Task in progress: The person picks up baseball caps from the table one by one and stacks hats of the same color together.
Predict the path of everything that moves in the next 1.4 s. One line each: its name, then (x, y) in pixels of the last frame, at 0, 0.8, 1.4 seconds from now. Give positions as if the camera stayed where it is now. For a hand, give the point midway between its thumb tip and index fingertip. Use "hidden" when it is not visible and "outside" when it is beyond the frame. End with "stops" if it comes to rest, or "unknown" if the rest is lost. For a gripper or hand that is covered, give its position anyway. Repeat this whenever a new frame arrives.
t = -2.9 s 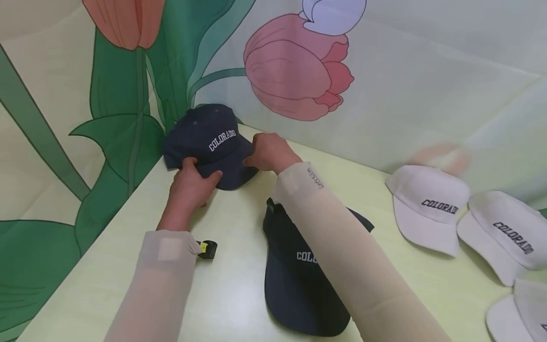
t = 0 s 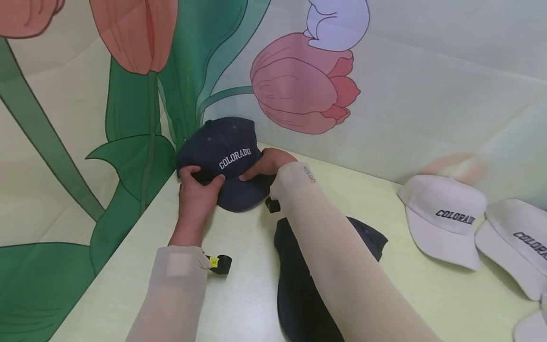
navy Colorado baseball cap: (226, 161) (225, 155) (232, 149)

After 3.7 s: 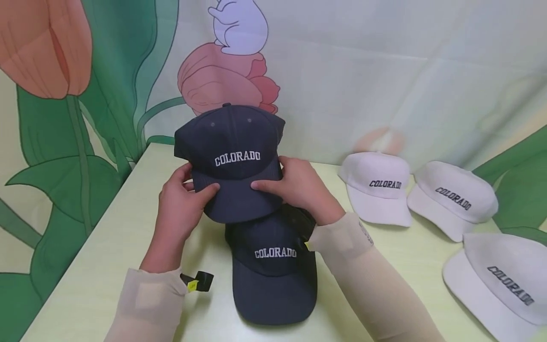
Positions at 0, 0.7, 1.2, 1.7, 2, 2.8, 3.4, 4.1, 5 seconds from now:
navy Colorado baseball cap: hidden (246, 174) (256, 185) (265, 201) (270, 214) (278, 239) (279, 253) (267, 260) (266, 261)

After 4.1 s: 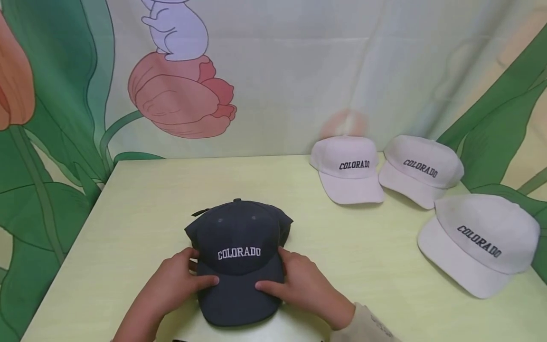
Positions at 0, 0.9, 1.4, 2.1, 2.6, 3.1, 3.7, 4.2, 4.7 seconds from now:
left hand: (212, 257) (211, 257) (211, 256) (233, 265) (305, 256) (325, 218) (329, 211) (331, 205) (330, 202)
right hand: (258, 256) (261, 254) (261, 253) (273, 245) (298, 230) (320, 214) (337, 206) (348, 202) (352, 199)

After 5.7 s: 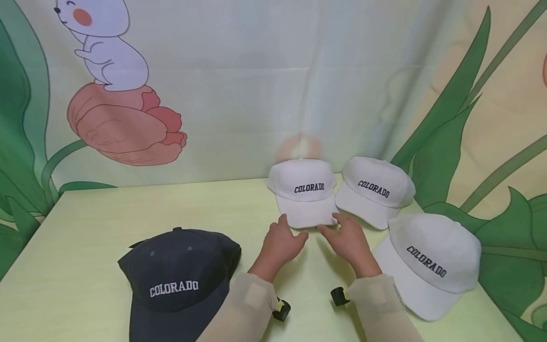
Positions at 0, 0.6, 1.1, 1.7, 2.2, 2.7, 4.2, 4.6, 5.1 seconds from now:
white Colorado baseball cap: (304, 192) (304, 191) (304, 191) (303, 191) (303, 190) (304, 192) (308, 199) (308, 204) (309, 211)
left hand: (286, 217) (283, 210) (283, 207) (285, 205) (285, 202) (278, 200) (277, 207) (277, 211) (277, 219)
right hand: (315, 214) (316, 209) (315, 205) (314, 200) (313, 198) (314, 200) (318, 206) (315, 210) (316, 217)

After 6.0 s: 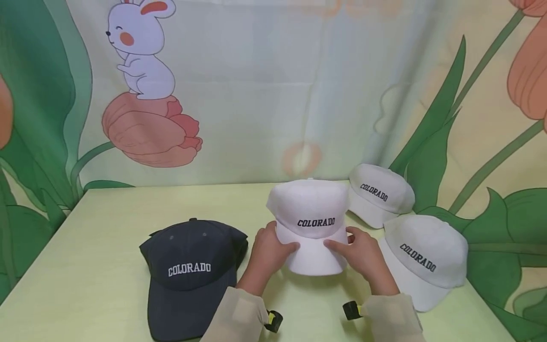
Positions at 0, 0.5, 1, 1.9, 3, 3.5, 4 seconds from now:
white Colorado baseball cap: (311, 225) (310, 236) (309, 247) (302, 261) (295, 270) stops
left hand: (281, 227) (280, 234) (277, 243) (271, 259) (266, 268) (265, 277) (266, 281)
right hand: (322, 227) (321, 237) (319, 247) (312, 261) (305, 272) (305, 276) (304, 279)

